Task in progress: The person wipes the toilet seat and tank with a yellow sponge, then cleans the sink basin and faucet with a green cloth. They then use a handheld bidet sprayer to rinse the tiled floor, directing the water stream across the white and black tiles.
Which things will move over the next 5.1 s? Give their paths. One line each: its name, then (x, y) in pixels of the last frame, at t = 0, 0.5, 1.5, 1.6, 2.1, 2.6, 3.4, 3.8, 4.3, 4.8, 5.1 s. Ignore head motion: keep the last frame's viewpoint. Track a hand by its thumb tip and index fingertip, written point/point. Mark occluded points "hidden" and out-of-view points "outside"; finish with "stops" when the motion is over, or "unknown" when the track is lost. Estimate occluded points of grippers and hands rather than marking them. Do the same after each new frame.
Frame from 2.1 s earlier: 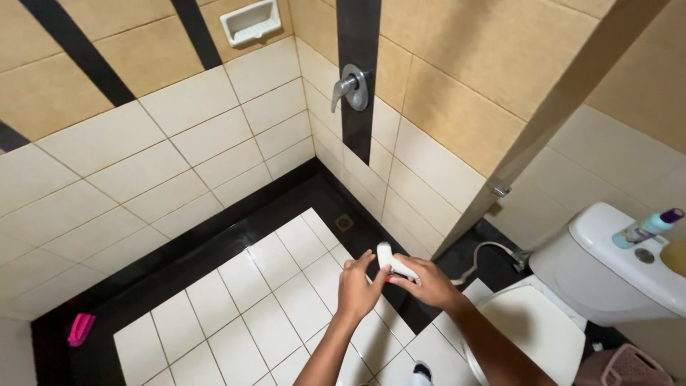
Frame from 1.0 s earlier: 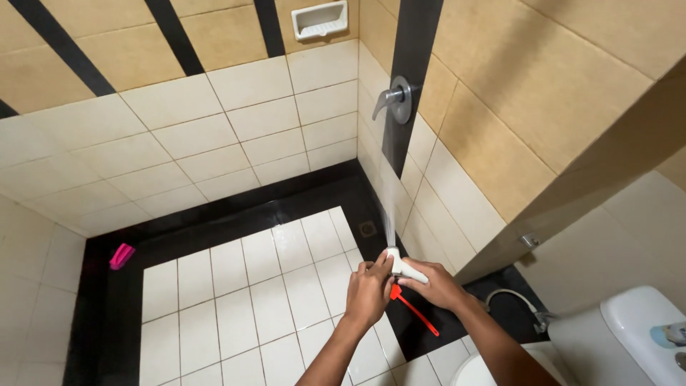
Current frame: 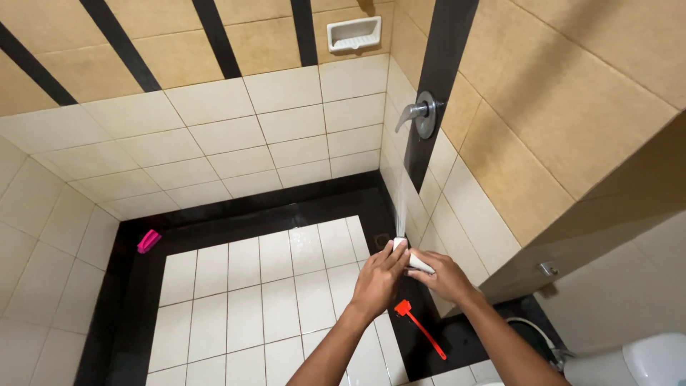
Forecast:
left hand: (394, 274)/(406, 251) (395, 268)/(401, 248) (404, 269)/(408, 251) (405, 272)/(410, 254) (408, 280)/(412, 262) (408, 277)/(412, 260) (404, 268)/(408, 251) (397, 262)/(403, 246) (393, 258)/(400, 243) (398, 257)/(403, 240) (404, 260)/(408, 244)
right hand: (409, 273)/(409, 250) (405, 269)/(403, 248) (411, 272)/(409, 249) (413, 275)/(411, 252) (415, 283)/(411, 259) (416, 280)/(412, 257) (412, 272)/(408, 251) (407, 264)/(406, 244) (403, 262)/(400, 245) (408, 257)/(402, 240) (414, 261)/(409, 245)

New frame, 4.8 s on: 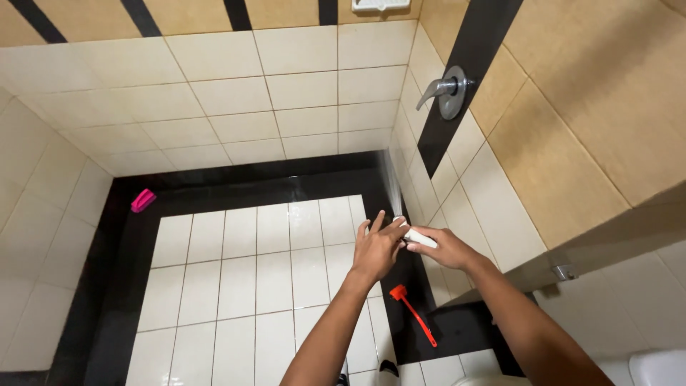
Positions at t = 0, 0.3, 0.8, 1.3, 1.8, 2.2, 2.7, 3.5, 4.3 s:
white handheld bidet sprayer: (416, 236) (420, 240) (431, 248) (437, 252) (455, 256) (465, 263) (471, 279) (483, 272) (487, 299)
left hand: (399, 245)/(407, 228) (406, 249)/(412, 232) (416, 257)/(422, 241) (421, 260)/(427, 244) (438, 264)/(447, 247) (449, 270)/(456, 253) (457, 285)/(463, 268) (466, 280)/(478, 262) (465, 306)/(481, 288)
right hand: (410, 246)/(405, 228) (416, 251)/(412, 234) (425, 260)/(420, 241) (431, 263)/(427, 246) (449, 266)/(448, 247) (459, 273)/(457, 253) (466, 289)/(462, 273) (475, 282)/(478, 259) (475, 311)/(475, 285)

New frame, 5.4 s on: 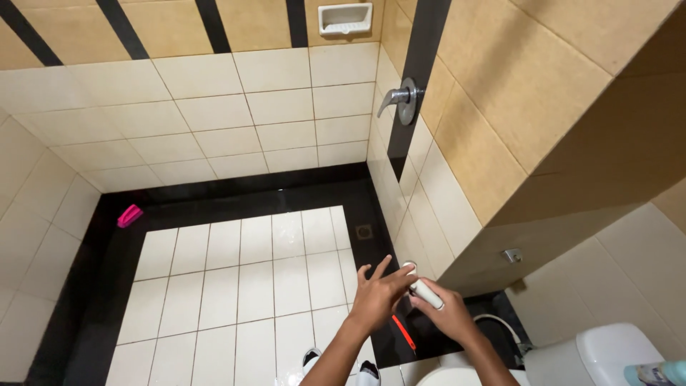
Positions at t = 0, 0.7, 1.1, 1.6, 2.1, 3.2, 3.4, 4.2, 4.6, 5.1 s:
white handheld bidet sprayer: (422, 288) (422, 278) (413, 269) (402, 254) (384, 214) (371, 221) (368, 235) (380, 323) (383, 349) (327, 317)
left hand: (403, 294)/(414, 279) (405, 285)/(415, 269) (397, 275)/(404, 259) (387, 260)/(393, 244) (371, 219)/(376, 207) (356, 221)/(366, 212) (353, 234)/(364, 225) (362, 317)/(379, 311) (367, 338)/(385, 338) (310, 304)/(329, 305)
right hand: (414, 299)/(419, 279) (417, 287)/(421, 270) (407, 277)/(410, 261) (398, 264)/(398, 250) (381, 222)/(383, 214) (366, 229)/(374, 223) (364, 243)/(374, 236) (371, 327)/(388, 322) (374, 353)/(390, 347) (319, 321)/(337, 320)

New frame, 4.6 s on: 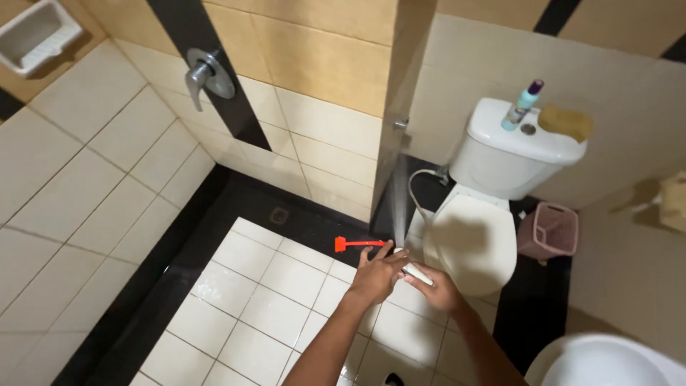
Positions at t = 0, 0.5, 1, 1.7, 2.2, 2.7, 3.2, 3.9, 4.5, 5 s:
white handheld bidet sprayer: (412, 269) (356, 298) (364, 318) (388, 329) (367, 334) (349, 359) (352, 381) (352, 384) (354, 382) outside
left hand: (399, 276)/(408, 261) (337, 305)/(351, 289) (342, 323)/(359, 309) (371, 337)/(384, 319) (350, 340)/(366, 326) (334, 364)/(348, 351) outside/(350, 374) outside/(350, 377) (342, 385)/(351, 375) outside/(354, 380)
right hand: (408, 280)/(409, 263) (352, 308)/(359, 291) (357, 328)/(366, 306) (384, 341)/(392, 322) (361, 344)/(369, 324) (341, 366)/(348, 349) outside/(349, 377) outside/(353, 375) outside/(356, 374) outside/(359, 382)

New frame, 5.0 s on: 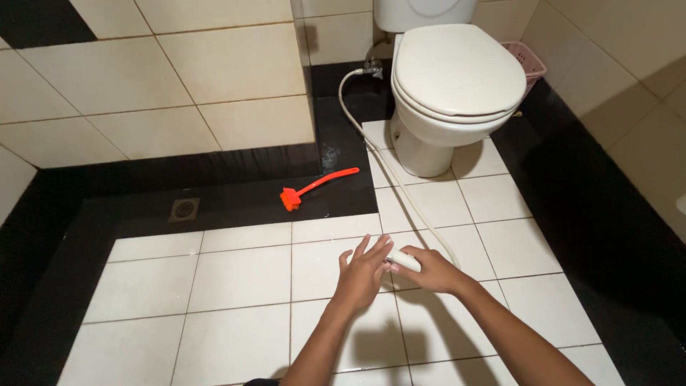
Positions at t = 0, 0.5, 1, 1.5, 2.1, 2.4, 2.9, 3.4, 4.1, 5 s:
white handheld bidet sprayer: (399, 257) (397, 247) (401, 241) (399, 246) (397, 248) (390, 249) (381, 252) (385, 256) (404, 254) (421, 260)
left hand: (386, 266)/(392, 244) (387, 256)/(390, 232) (391, 252)/(393, 227) (388, 258)/(392, 235) (386, 261)/(388, 237) (382, 263)/(381, 240) (372, 267)/(371, 243) (376, 270)/(376, 247) (392, 268)/(395, 245) (407, 271)/(413, 248)
right hand: (393, 270)/(397, 255) (392, 257)/(399, 249) (398, 251)/(402, 244) (398, 259)/(400, 249) (394, 260)/(395, 247) (389, 262)/(386, 250) (381, 265)/(377, 252) (384, 268)/(381, 256) (403, 268)/(402, 256) (418, 270)/(422, 261)

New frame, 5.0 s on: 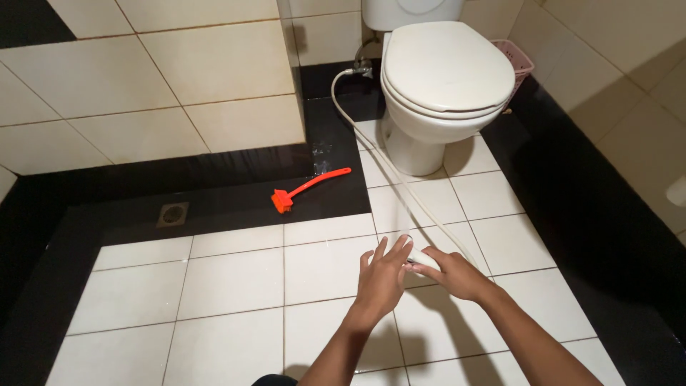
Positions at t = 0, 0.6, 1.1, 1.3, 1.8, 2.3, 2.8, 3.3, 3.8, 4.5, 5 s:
white handheld bidet sprayer: (418, 256) (415, 258) (417, 255) (418, 252) (427, 245) (423, 246) (410, 249) (396, 251) (398, 253) (383, 256) (374, 256)
left hand: (404, 268)/(410, 244) (404, 272)/(408, 247) (404, 267)/(409, 242) (406, 261)/(410, 236) (412, 251)/(421, 227) (408, 253)/(416, 229) (398, 259)/(402, 235) (386, 263)/(388, 240) (390, 266)/(390, 242) (374, 271)/(374, 246) (362, 273)/(366, 248)
right hand: (415, 267)/(419, 258) (414, 270)/(419, 260) (414, 265)/(419, 259) (413, 264)/(422, 258) (419, 253)/(430, 257) (415, 255)/(426, 260) (405, 258)/(412, 258) (394, 262)/(396, 254) (396, 265)/(396, 254) (382, 268)/(378, 255) (372, 270)/(370, 255)

